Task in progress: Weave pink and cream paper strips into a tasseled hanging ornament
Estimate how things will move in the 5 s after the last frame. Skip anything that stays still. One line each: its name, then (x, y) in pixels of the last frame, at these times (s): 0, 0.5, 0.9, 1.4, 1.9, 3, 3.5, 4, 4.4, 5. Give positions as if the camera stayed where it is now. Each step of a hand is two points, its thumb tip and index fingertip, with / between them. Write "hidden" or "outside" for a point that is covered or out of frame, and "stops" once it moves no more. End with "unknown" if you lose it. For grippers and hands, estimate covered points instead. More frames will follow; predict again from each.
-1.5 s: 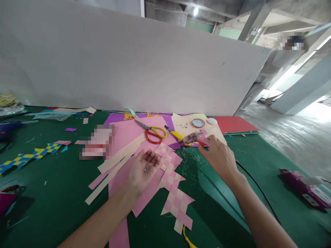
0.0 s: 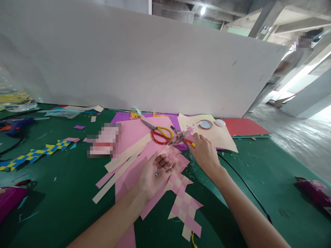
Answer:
pink hot glue gun: (187, 136) (187, 135) (192, 132) (194, 144) (190, 144) (192, 141) (198, 143) (192, 153) stops
small silver beads: (157, 174) (156, 174) (157, 174) (151, 169) stops
left hand: (160, 152)/(160, 158) (159, 153)/(159, 159) (159, 153)/(159, 158) (151, 150)/(149, 157) (152, 149)/(150, 158) (155, 151)/(152, 158) (155, 151)/(152, 158) (156, 151)/(152, 159) stops
right hand: (190, 143)/(193, 139) (190, 143)/(193, 138) (191, 139)/(197, 133) (198, 152)/(201, 146) (196, 152)/(197, 145) (195, 150)/(198, 140) (201, 150)/(204, 147) (200, 159)/(197, 149) stops

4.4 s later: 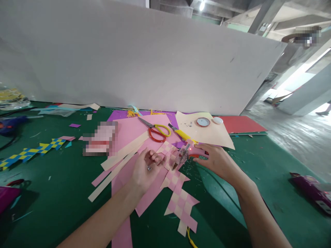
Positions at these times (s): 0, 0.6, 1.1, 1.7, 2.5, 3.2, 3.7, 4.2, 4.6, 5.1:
pink hot glue gun: (187, 152) (186, 152) (187, 150) (199, 143) (190, 162) (189, 162) (196, 153) (196, 161) (226, 146) (243, 160)
small silver beads: (149, 167) (149, 167) (149, 167) (149, 168) (149, 168) (149, 168) (149, 168) (149, 168) (150, 167) (155, 171)
left hand: (154, 149)/(148, 157) (154, 149)/(149, 157) (154, 150)/(148, 157) (154, 150)/(149, 156) (156, 151)/(151, 156) (155, 150)/(150, 156) (154, 149)/(149, 155) (154, 150)/(149, 156) (154, 150)/(149, 156) (154, 146)/(170, 144)
right hand: (196, 157)/(193, 146) (195, 156)/(193, 146) (195, 156)/(193, 145) (202, 151)/(204, 145) (200, 167)/(195, 157) (199, 165)/(194, 155) (204, 161)/(202, 151) (204, 171)/(202, 160) (229, 158)/(231, 152) (237, 160)/(246, 156)

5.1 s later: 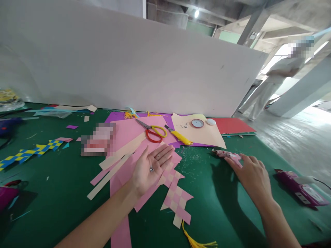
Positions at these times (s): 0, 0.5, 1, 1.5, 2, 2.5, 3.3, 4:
pink hot glue gun: (232, 158) (225, 159) stops
small silver beads: (152, 169) (158, 178) (157, 176) (155, 174) (155, 175) (154, 173) (140, 161) (141, 162)
left hand: (151, 146)/(166, 144) (158, 150)/(173, 156) (158, 149)/(175, 153) (156, 149)/(166, 156) (155, 148)/(167, 154) (156, 146)/(170, 152) (136, 142)/(148, 137) (138, 142)/(150, 138)
right hand: (227, 158)/(235, 155) (170, 165)/(172, 170) (172, 155)/(172, 158) (168, 161)/(167, 165) (165, 164)/(167, 164) (170, 161)/(170, 162) (188, 137)/(186, 139) (186, 149)/(183, 152)

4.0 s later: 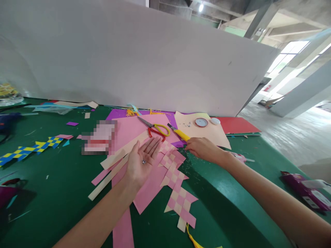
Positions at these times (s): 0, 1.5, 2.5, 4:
small silver beads: (144, 162) (142, 160) (141, 161) (150, 166)
left hand: (141, 140)/(153, 136) (138, 141)/(149, 135) (136, 140)/(147, 135) (148, 142)/(164, 143)
right hand: (190, 149)/(187, 152) (184, 144)/(183, 147) (170, 139)/(168, 140) (162, 157)/(156, 158)

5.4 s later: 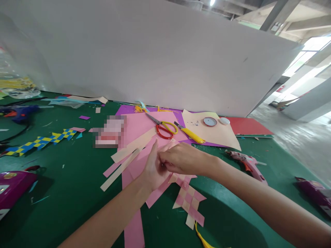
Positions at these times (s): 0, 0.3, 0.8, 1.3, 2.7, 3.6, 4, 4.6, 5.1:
small silver beads: hidden hidden (163, 165) hidden (154, 159) (155, 159) (154, 159) (157, 160) (162, 164)
left hand: (163, 142)/(179, 144) (163, 141)/(179, 145) (162, 142)/(177, 146) (164, 143)/(182, 147) (150, 139)/(160, 138) (151, 139)/(160, 138) (151, 139)/(160, 138) (154, 138)/(166, 137) (159, 139)/(174, 139)
right hand: (169, 162)/(166, 167) (169, 163)/(167, 168) (170, 160)/(164, 167) (168, 162)/(166, 167) (180, 149)/(180, 150) (183, 150)/(179, 153) (183, 151)/(177, 153) (173, 152)/(167, 152) (169, 161)/(167, 166)

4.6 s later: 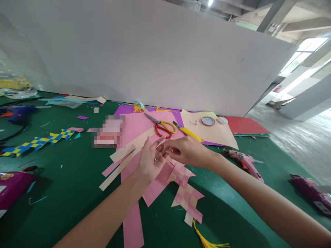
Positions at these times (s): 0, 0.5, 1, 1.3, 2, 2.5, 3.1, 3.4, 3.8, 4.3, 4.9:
small silver beads: (156, 159) (161, 163) (159, 162) (155, 159) (155, 159) (156, 159) (156, 159) (156, 160) (163, 164) hidden hidden
left hand: (153, 138)/(165, 136) (158, 138)/(173, 138) (156, 138)/(170, 138) (150, 137)/(163, 136) (151, 137)/(163, 136) (153, 138)/(164, 137) (152, 138)/(164, 137) (152, 138)/(164, 136) (163, 139)/(177, 140) (163, 139)/(181, 141) (157, 139)/(172, 139)
right hand: (172, 151)/(166, 151) (168, 160)/(165, 165) (177, 156)/(173, 156) (185, 163)/(184, 166) (183, 165)/(182, 165) (186, 167)/(179, 167) (186, 167)/(181, 168) (186, 167)/(182, 169) (172, 163)/(170, 164) (172, 169)/(169, 170) (189, 173)/(187, 174)

